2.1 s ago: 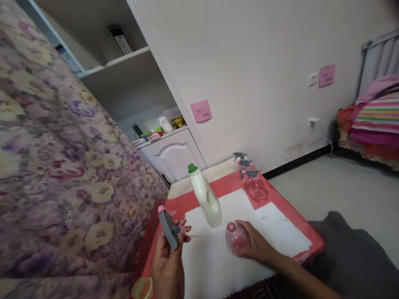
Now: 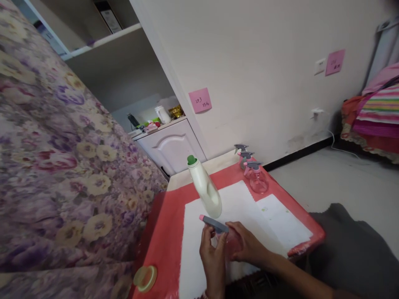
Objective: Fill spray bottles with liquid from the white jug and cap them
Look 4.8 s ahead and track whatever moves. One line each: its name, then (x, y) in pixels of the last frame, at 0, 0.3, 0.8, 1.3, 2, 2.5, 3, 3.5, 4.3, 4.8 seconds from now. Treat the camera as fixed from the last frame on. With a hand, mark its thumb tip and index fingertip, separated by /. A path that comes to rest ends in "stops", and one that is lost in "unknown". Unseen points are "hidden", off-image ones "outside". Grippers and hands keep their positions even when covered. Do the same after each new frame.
clear pink spray bottle: (233, 243) (232, 243) (230, 243) (231, 246) (231, 250) stops
right hand: (232, 263)/(227, 225) (231, 263)/(226, 225) (232, 260)/(226, 225) (233, 262)/(225, 226) (223, 240)/(216, 234) (222, 240)/(221, 237) (223, 242)/(220, 234) (222, 240)/(222, 237) (224, 238)/(223, 235) (223, 240)/(222, 233)

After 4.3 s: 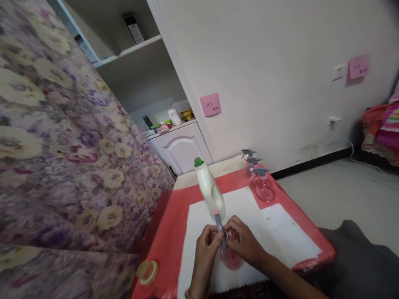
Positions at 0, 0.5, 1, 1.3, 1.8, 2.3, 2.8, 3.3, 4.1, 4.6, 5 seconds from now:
left hand: (223, 231)/(223, 234) (224, 233)/(223, 235) (223, 232)/(222, 234) (224, 231)/(222, 233) (225, 232)/(224, 235) (224, 233)/(223, 235) (219, 235)/(223, 230) (223, 234)/(223, 235) (224, 236)/(227, 229) (218, 234)/(226, 228) (227, 252)/(224, 231)
right hand: (225, 241)/(224, 238) (223, 243)/(224, 236) (224, 243)/(222, 238) (224, 243)/(221, 236) (225, 243)/(223, 237) (226, 242)/(222, 238) (232, 248)/(225, 232) (227, 245)/(222, 236) (221, 243)/(226, 237) (230, 252)/(226, 233) (233, 260)/(230, 234)

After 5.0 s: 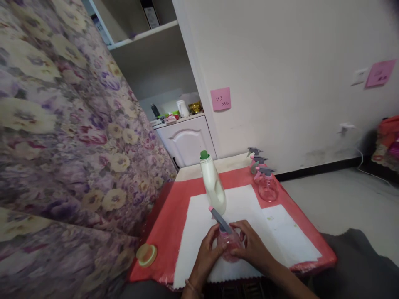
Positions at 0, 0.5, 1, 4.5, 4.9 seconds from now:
clear pink spray bottle: (230, 247) (231, 246) (230, 248) (183, 184) (183, 184)
grey and pink spray head: (221, 221) (222, 221) (222, 222) (172, 173) (172, 173)
left hand: (227, 244)/(225, 224) (237, 254)/(228, 225) (239, 255)/(228, 226) (202, 210)/(197, 205) (209, 229)/(208, 220)
right hand: (231, 253)/(230, 228) (233, 242)/(228, 225) (228, 236)/(224, 229) (281, 197)/(280, 190) (264, 192)/(271, 177)

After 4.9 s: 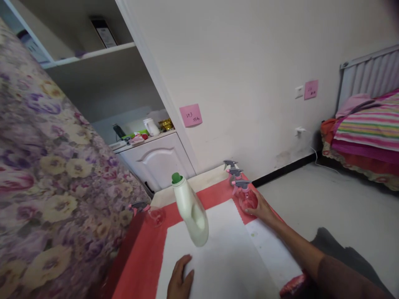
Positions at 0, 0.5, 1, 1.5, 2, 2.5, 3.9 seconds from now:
clear pink spray bottle: (247, 200) (254, 198) (239, 239) (228, 270) (223, 279) (227, 277) hidden
grey and pink spray head: (241, 184) (251, 181) (232, 214) (219, 247) (213, 254) (214, 255) (212, 258)
left hand: (192, 271)/(190, 259) (194, 273)/(194, 263) (197, 273)/(197, 264) (230, 281)/(215, 259) (224, 279)/(212, 256) (222, 262)/(220, 250) (223, 266)/(221, 254)
right hand: (246, 208)/(251, 190) (249, 204)/(258, 189) (238, 251)/(239, 220) (231, 273)/(231, 244) (229, 286)/(222, 256) (230, 297)/(225, 256) unknown

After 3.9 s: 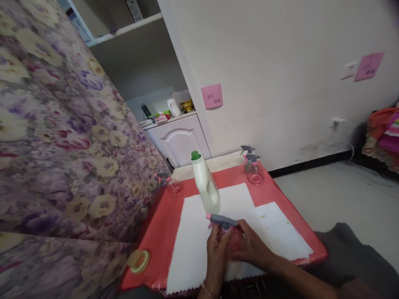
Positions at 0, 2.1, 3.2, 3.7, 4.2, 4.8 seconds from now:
grey and pink spray head: (223, 221) (226, 221) (202, 218) (212, 221) (197, 232) (201, 225)
left hand: (231, 230)/(229, 222) (235, 233)/(229, 222) (214, 226)/(208, 214) (220, 230)/(217, 218) (211, 232)/(207, 221) (193, 237)/(202, 233)

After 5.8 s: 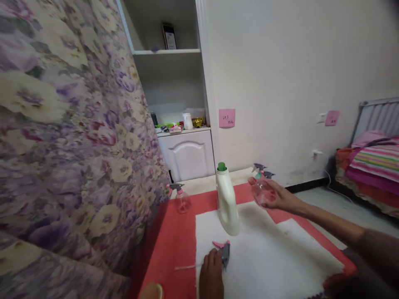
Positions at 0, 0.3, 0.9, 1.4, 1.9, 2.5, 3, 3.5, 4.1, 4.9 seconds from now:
clear pink spray bottle: (263, 193) (246, 168) (234, 160) (233, 159) (233, 158) (234, 155) stops
right hand: (263, 202)/(256, 183) (251, 177)/(246, 160) (244, 166)/(233, 152) (244, 162)/(232, 152) (244, 160)/(230, 151) (246, 155)/(231, 147) (246, 153)/(232, 146) (247, 152)/(233, 146) (246, 152)/(233, 147) (244, 151)/(231, 147)

